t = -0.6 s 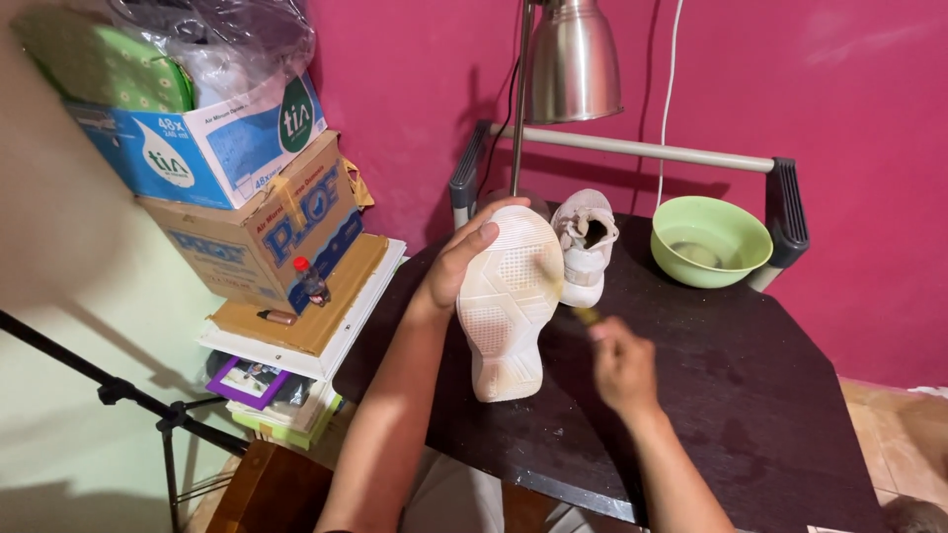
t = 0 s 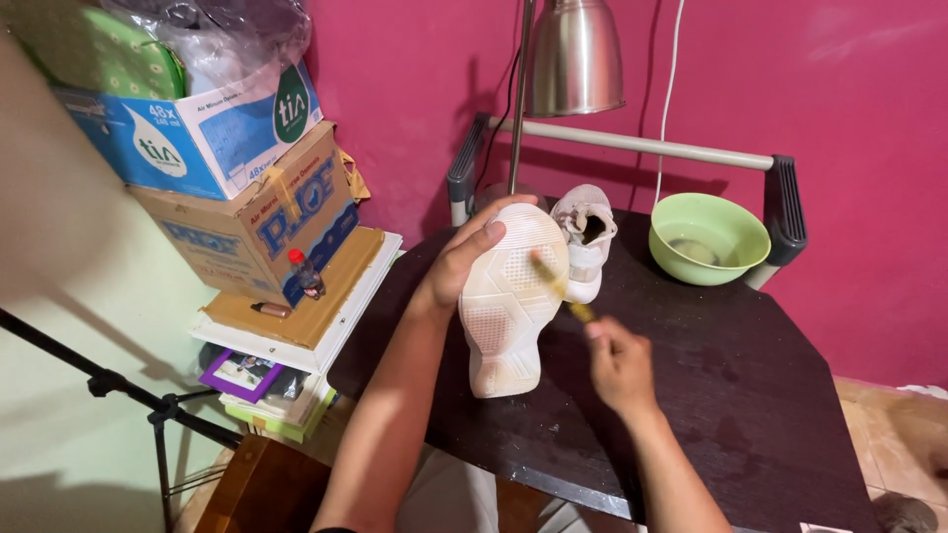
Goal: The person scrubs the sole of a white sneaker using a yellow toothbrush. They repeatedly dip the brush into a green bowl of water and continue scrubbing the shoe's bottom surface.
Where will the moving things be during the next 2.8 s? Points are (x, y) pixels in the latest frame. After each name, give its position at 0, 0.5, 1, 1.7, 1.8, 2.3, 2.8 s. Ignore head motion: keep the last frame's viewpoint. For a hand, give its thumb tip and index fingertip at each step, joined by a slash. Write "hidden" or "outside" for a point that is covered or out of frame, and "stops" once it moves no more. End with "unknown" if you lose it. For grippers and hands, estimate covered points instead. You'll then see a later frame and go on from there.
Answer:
white sneaker: (510, 298) (522, 298) (529, 301) (541, 303) (541, 303) (551, 303) (552, 309)
yellow toothbrush: (575, 302) (582, 300) (561, 321) (581, 309) (586, 300) (584, 311) (561, 324)
left hand: (498, 224)/(531, 194) (524, 229)/(556, 199) (524, 215)/(561, 199) (548, 217)/(578, 201) (550, 215)/(580, 199) (566, 227)/(602, 210) (559, 226)/(590, 205)
right hand: (596, 333)/(586, 336) (600, 328)/(594, 346) (580, 343)/(577, 361) (601, 336)/(590, 346) (606, 332)/(593, 348) (602, 334)/(593, 350) (581, 340)/(581, 366)

